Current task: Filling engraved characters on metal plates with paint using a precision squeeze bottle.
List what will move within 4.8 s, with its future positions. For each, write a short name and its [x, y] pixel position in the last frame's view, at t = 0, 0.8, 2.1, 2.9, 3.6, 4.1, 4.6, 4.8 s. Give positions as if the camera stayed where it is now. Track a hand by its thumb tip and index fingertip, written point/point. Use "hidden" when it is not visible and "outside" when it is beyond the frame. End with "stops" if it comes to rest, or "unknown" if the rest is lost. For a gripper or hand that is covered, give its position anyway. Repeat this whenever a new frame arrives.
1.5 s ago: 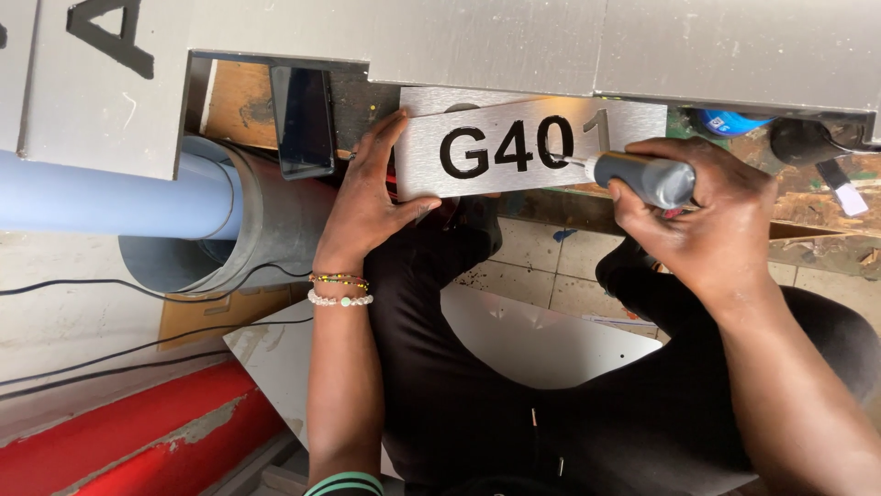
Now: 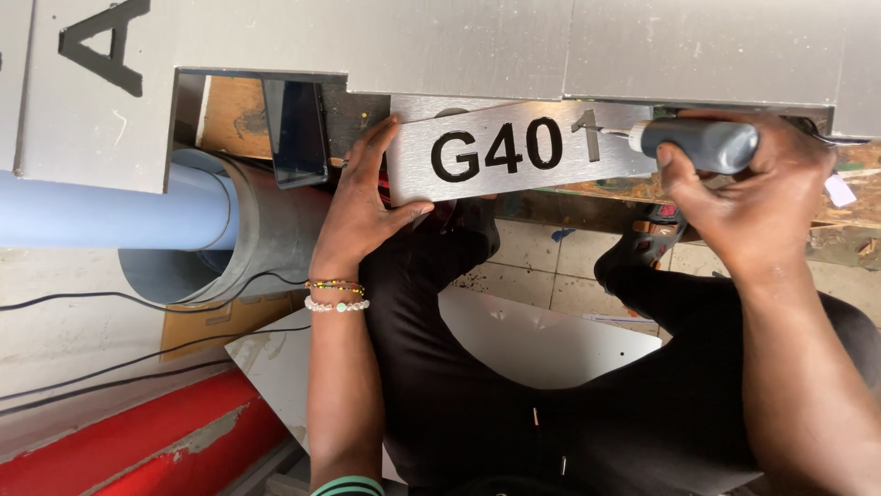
metal plate engraved G401: [520, 147] [519, 148] [519, 147] [518, 148] [519, 149] [516, 168] [500, 181] [496, 213]
needle-tip squeeze bottle of black paint: [692, 142] [699, 143] [697, 154] [698, 166] [741, 137] [722, 153] [704, 155] [698, 158]
left hand: [434, 204]/[399, 123] [434, 204]/[398, 124] [434, 204]/[399, 124] [433, 204]/[398, 124] [434, 209]/[397, 129] [441, 249]/[403, 160] [423, 266]/[388, 182] [406, 303]/[373, 205]
right hand: [670, 144]/[691, 122] [680, 144]/[700, 117] [682, 151]/[700, 124] [679, 162]/[702, 133] [712, 141]/[720, 157] [688, 145]/[708, 125] [676, 184]/[736, 160] [661, 263]/[703, 206]

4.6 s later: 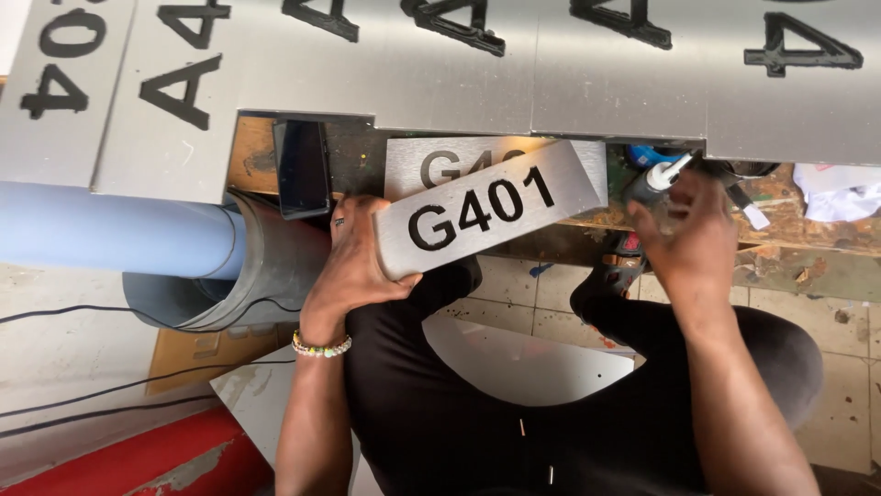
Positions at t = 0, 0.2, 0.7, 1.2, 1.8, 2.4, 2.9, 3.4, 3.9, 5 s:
metal plate engraved G401: [486, 208] [484, 234] [578, 381] outside outside outside outside outside outside outside
left hand: [418, 284]/[388, 209] [403, 316]/[376, 227] [428, 434]/[433, 310] [701, 483]/[779, 331] outside outside outside outside outside outside
right hand: [632, 210]/[677, 190] [624, 271]/[653, 224] [727, 487]/[765, 320] outside outside outside outside outside outside outside

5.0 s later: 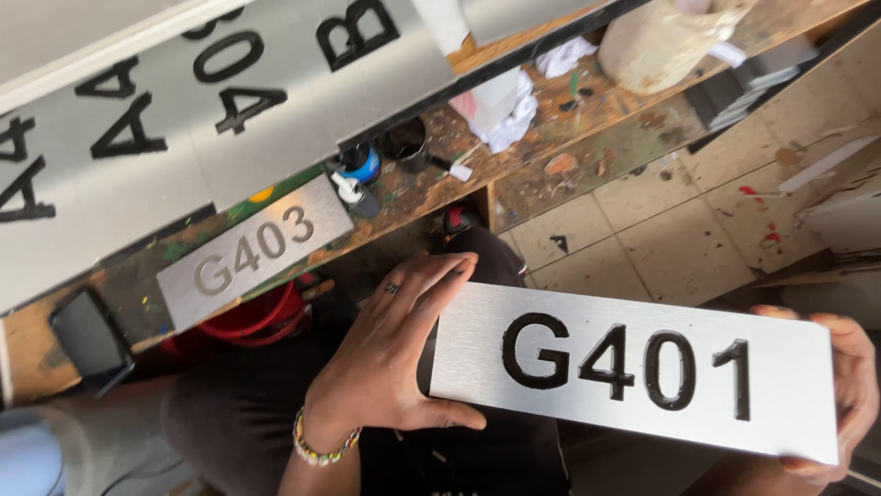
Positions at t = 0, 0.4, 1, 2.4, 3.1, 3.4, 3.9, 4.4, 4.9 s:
metal plate engraved G401: [633, 369] [796, 283] outside hidden hidden hidden hidden hidden hidden
needle-tip squeeze bottle of black paint: [359, 200] [359, 200] [359, 200] [359, 200] [374, 198] [334, 266] [296, 248] [280, 254] [279, 262]
metal plate engraved G403: [255, 251] [255, 251] [255, 251] [255, 251] [269, 243] [270, 247] [281, 242] stops
left hand: [490, 429]/[470, 265] [491, 373]/[469, 246] [580, 351]/[588, 266] [428, 309]/[415, 255] [239, 297]/[179, 254] [248, 311]/[189, 261] [268, 309]/[199, 255] stops
right hand: [792, 462]/[822, 320] outside outside [844, 74]/[802, 120] [385, 211]/[413, 198] [361, 268]/[370, 251] [326, 243]/[328, 230] [302, 252]/[307, 235] [301, 261]/[306, 243]

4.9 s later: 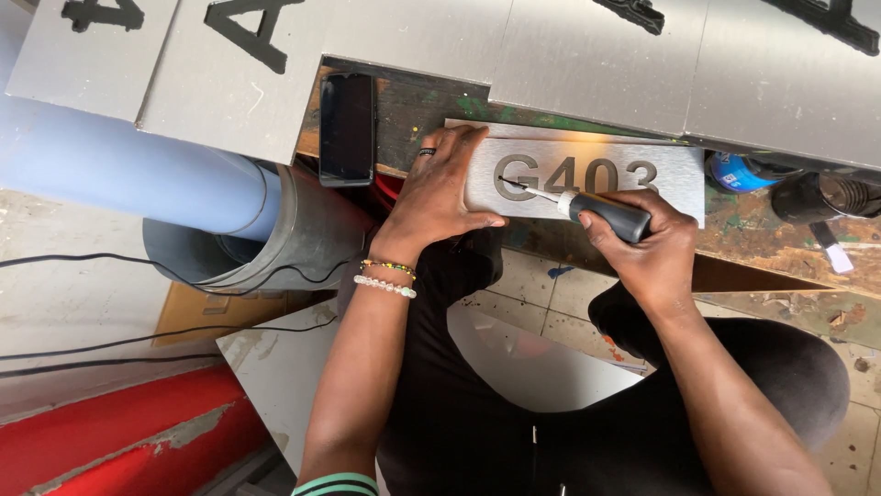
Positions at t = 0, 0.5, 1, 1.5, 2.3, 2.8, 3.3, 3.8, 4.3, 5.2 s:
needle-tip squeeze bottle of black paint: [607, 215] [607, 228] [635, 233] [650, 222] [644, 218] [627, 224] [602, 205] [599, 194] [604, 184] [637, 195]
right hand: [582, 214]/[602, 201] [583, 227]/[601, 211] [607, 230]/[625, 214] [625, 220]/[639, 202] [620, 217]/[634, 201] [605, 226]/[619, 208] [580, 208]/[592, 190] [577, 195]/[591, 181] [583, 182]/[596, 171] [613, 192]/[631, 177]

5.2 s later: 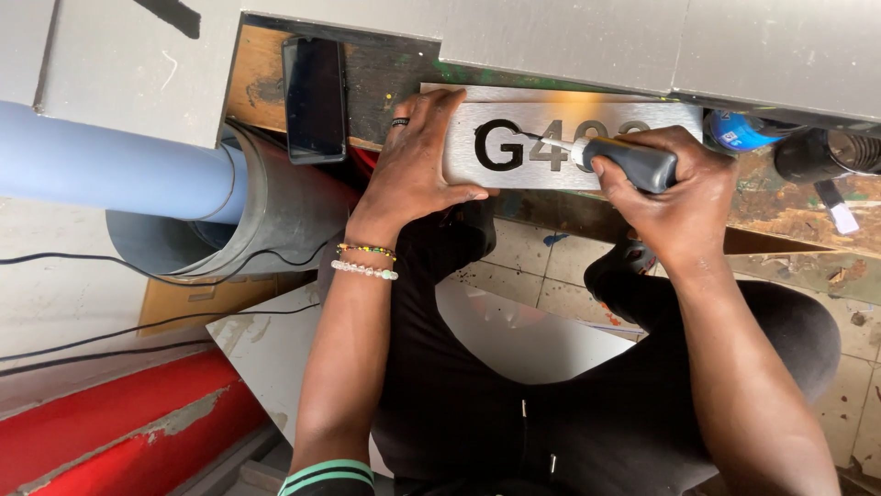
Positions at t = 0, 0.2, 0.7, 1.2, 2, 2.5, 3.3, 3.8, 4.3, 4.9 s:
needle-tip squeeze bottle of black paint: [626, 163] [625, 162] [625, 159] [624, 162] [668, 182] [659, 179] [675, 166] [674, 189] [684, 203] [674, 212]
right hand: [602, 159]/[621, 141] [600, 158]/[620, 143] [601, 156]/[620, 141] [600, 159]/[621, 142] [642, 178]/[660, 164] [634, 176]/[652, 158] [649, 158]/[664, 146] [649, 183]/[665, 170] [659, 196]/[678, 182] [649, 208]/[671, 192]

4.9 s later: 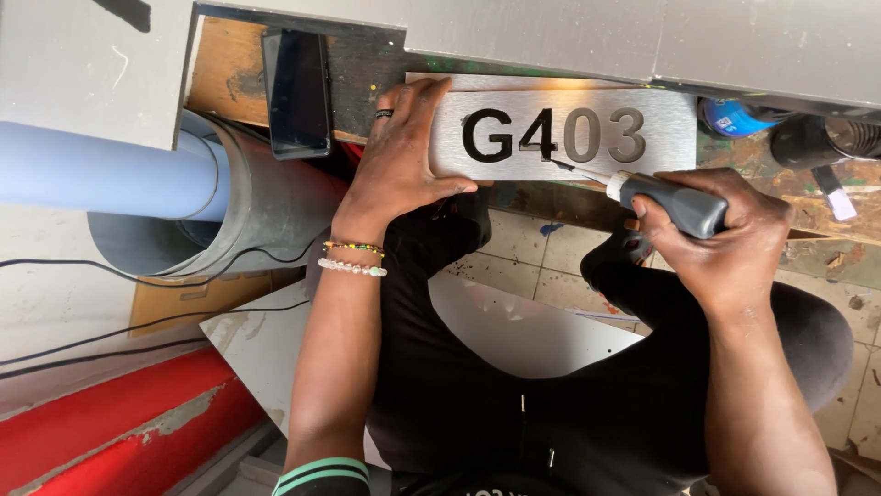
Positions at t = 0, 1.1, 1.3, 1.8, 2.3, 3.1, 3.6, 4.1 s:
needle-tip squeeze bottle of black paint: [669, 201] [681, 184] [702, 184] [700, 174] [712, 154] [723, 203] [713, 203] [700, 197]
right hand: [643, 197]/[666, 180] [655, 180]/[677, 160] [673, 178]/[694, 160] [674, 168]/[694, 153] [685, 145]/[708, 134] [695, 191]/[722, 178] [683, 197]/[712, 181] [673, 190]/[694, 174]

